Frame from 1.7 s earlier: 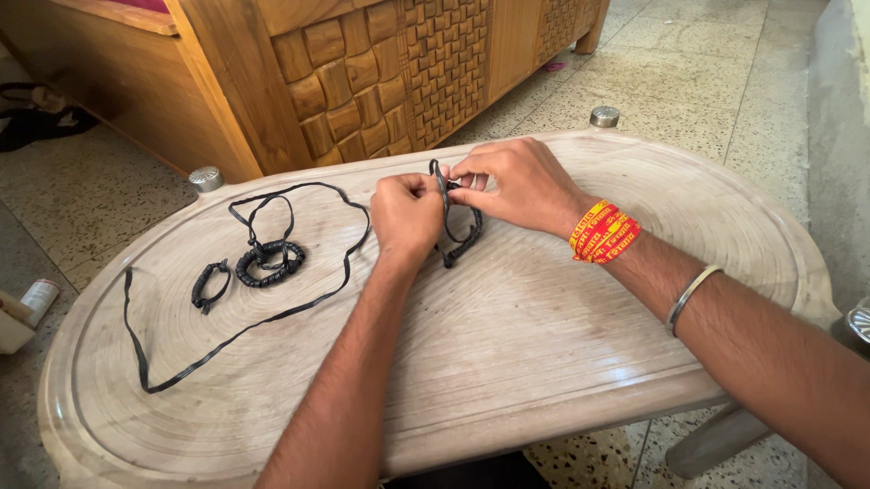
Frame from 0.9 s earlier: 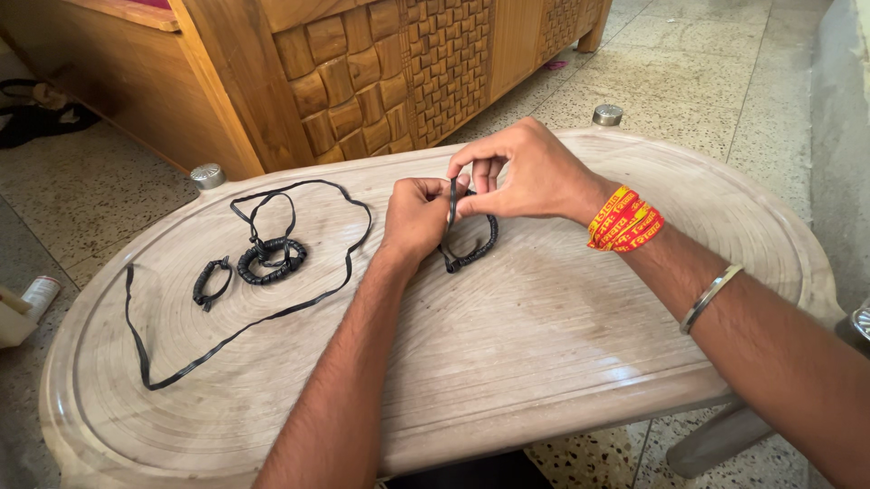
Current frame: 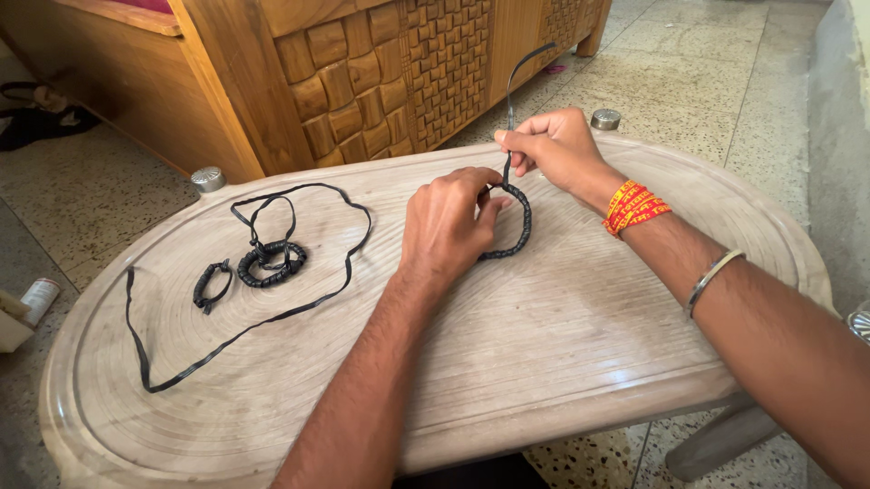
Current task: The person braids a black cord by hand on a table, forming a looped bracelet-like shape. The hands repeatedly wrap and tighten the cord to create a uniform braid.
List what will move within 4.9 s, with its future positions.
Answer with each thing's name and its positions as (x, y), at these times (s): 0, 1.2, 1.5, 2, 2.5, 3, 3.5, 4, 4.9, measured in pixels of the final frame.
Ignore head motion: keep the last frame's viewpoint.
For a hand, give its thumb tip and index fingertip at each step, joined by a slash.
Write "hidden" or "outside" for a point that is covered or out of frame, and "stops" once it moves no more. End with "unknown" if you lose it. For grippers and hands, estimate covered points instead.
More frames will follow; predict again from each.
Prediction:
black braided cord loop with loose end: (508, 221) (551, 249) (552, 251) (520, 240) (510, 240) (488, 225) (468, 217) (474, 205) (478, 199)
left hand: (504, 203)/(496, 185) (557, 217)/(550, 211) (557, 220)/(554, 214) (527, 210)/(521, 205) (513, 208)/(504, 205) (492, 193)/(484, 191) (439, 195)/(446, 184) (453, 176)/(446, 179) (447, 169)/(438, 172)
right hand: (501, 134)/(506, 151) (568, 109)/(547, 128) (584, 99)/(562, 109) (583, 88)/(574, 82) (574, 95)/(564, 90) (530, 133)/(526, 118) (458, 174)/(454, 164) (465, 175)/(459, 159) (471, 156)/(461, 155)

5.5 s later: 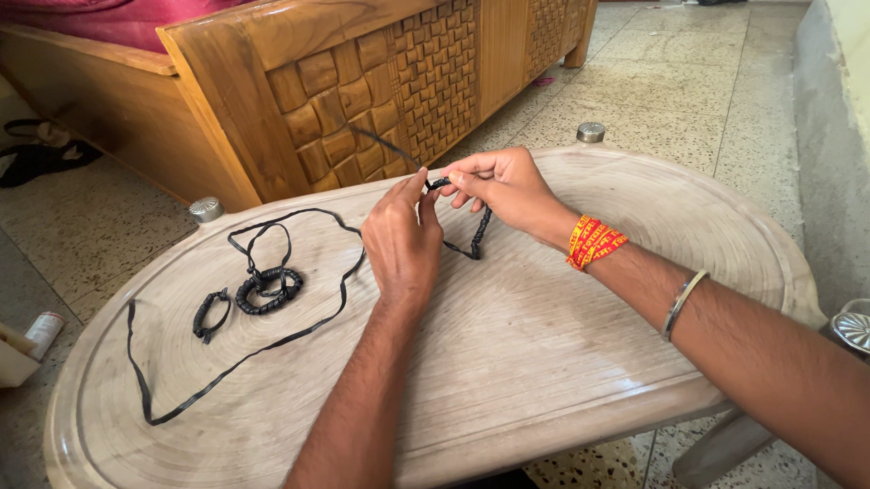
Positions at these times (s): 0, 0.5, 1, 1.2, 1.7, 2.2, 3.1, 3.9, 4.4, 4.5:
left hand: (426, 194)/(421, 168) (434, 200)/(436, 182) (431, 195)/(421, 156) (416, 204)/(413, 159) (428, 201)/(419, 185) (448, 202)/(438, 184) (444, 201)/(433, 193) (425, 183)/(426, 173) (412, 178)/(425, 197) (408, 180)/(423, 197)
right hand: (456, 174)/(443, 174) (457, 181)/(444, 179) (458, 178)/(444, 178) (450, 187)/(438, 184) (450, 200)/(445, 197) (458, 195)/(449, 191) (459, 189)/(450, 190) (455, 178)/(444, 180) (449, 185)/(442, 180) (443, 190)/(438, 182)

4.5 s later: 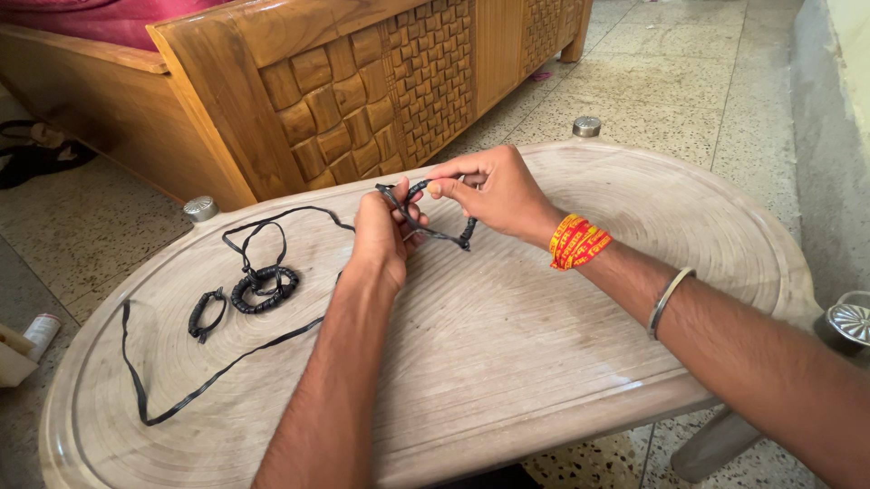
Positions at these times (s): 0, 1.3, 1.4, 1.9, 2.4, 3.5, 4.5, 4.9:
black braided cord loop with loose end: (440, 215) (473, 228) (470, 227) (451, 216) (468, 230) (469, 231) (526, 249) (480, 231)
left hand: (402, 178)/(417, 195) (471, 207)/(462, 198) (468, 198)/(460, 194) (448, 192)/(440, 195) (465, 186)/(454, 195) (463, 192)/(459, 192) (530, 210)/(524, 205) (473, 188)/(466, 191)
right hand: (437, 187)/(431, 179) (471, 141)/(478, 164) (472, 144)/(480, 169) (469, 145)/(471, 172) (463, 154)/(465, 181) (463, 155)/(452, 177) (545, 114)/(531, 120) (513, 118)/(501, 143)

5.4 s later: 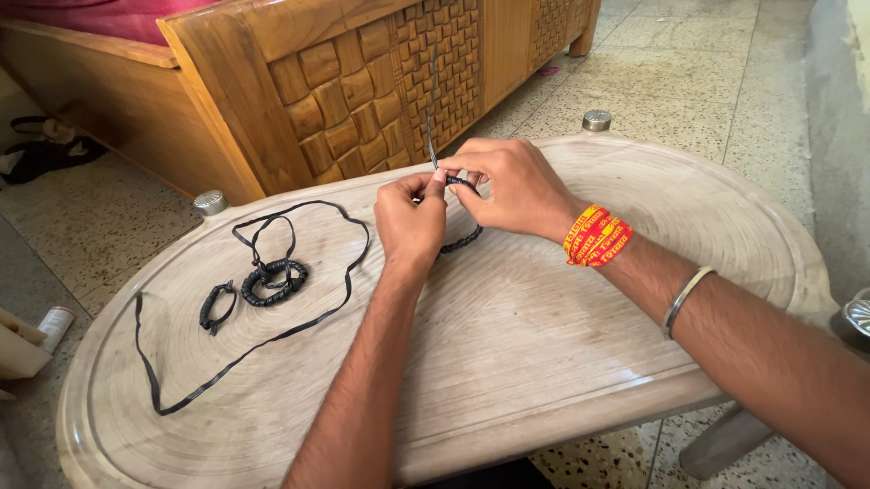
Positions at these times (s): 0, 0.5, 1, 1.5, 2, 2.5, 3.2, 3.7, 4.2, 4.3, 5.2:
left hand: (440, 171)/(439, 177) (439, 173)/(440, 187) (442, 170)/(440, 181) (444, 172)/(439, 180) (443, 172)/(440, 177) (441, 172)/(444, 185) (443, 175)/(443, 187) (448, 187)/(444, 194) (454, 186)/(451, 192) (458, 185)/(452, 190) (428, 178)/(429, 187)
right hand: (454, 186)/(442, 166) (451, 187)/(447, 166) (458, 177)/(454, 155) (458, 175)/(459, 163) (458, 179)/(460, 189) (458, 182)/(456, 193) (457, 191)/(466, 175) (452, 195)/(462, 206) (464, 178)/(456, 197) (462, 179)/(456, 199) (442, 193)/(437, 180)

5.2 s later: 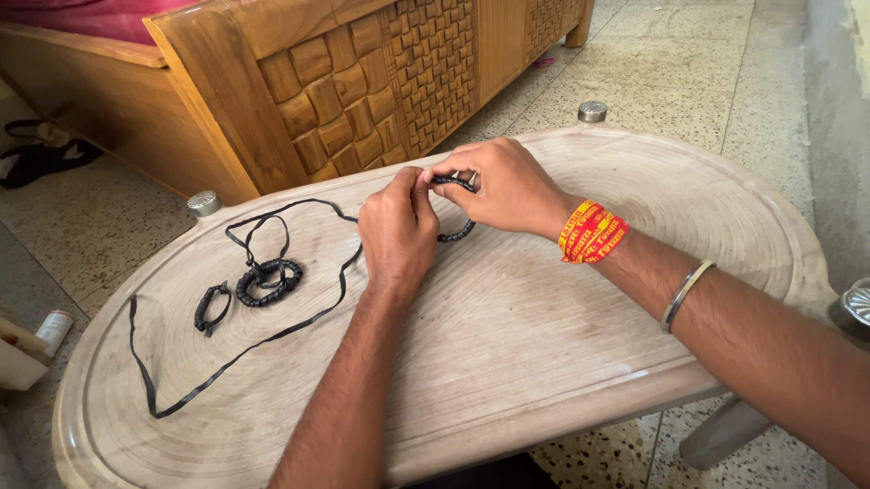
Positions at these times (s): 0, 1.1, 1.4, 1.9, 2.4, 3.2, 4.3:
left hand: (423, 175)/(424, 184) (437, 182)/(432, 181) (449, 208)/(441, 175) (454, 203)/(454, 184) (446, 205)/(447, 195) (449, 209)/(449, 195) (453, 191)/(439, 191)
right hand: (437, 190)/(432, 177) (453, 202)/(448, 203) (452, 195)/(446, 194) (467, 189)/(447, 163) (462, 187)/(445, 163) (460, 184)/(438, 169) (458, 198)/(441, 194)

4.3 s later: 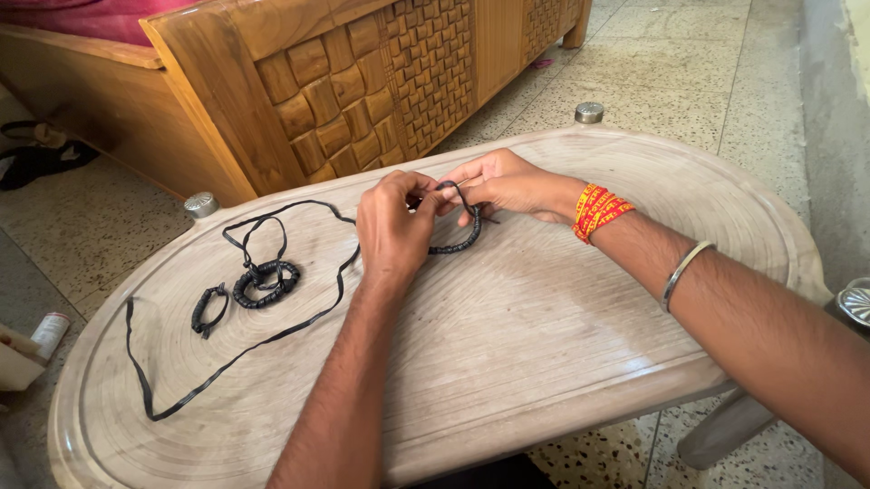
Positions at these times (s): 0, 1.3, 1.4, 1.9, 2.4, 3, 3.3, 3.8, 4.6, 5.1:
left hand: (447, 190)/(434, 190) (407, 171)/(414, 190) (402, 172)/(407, 186) (429, 179)/(419, 191) (430, 175)/(423, 203) (438, 177)/(425, 197) (429, 172)/(422, 199) (433, 170)/(426, 199) (441, 168)/(440, 184) (440, 188)/(436, 196)
right hand: (452, 197)/(436, 194) (437, 197)/(421, 186) (436, 188)/(422, 183) (430, 211)/(436, 208) (438, 181)/(434, 197) (445, 174)/(437, 185) (437, 169)/(438, 160) (438, 185)/(445, 173) (446, 182)/(461, 177) (441, 186)/(446, 175)

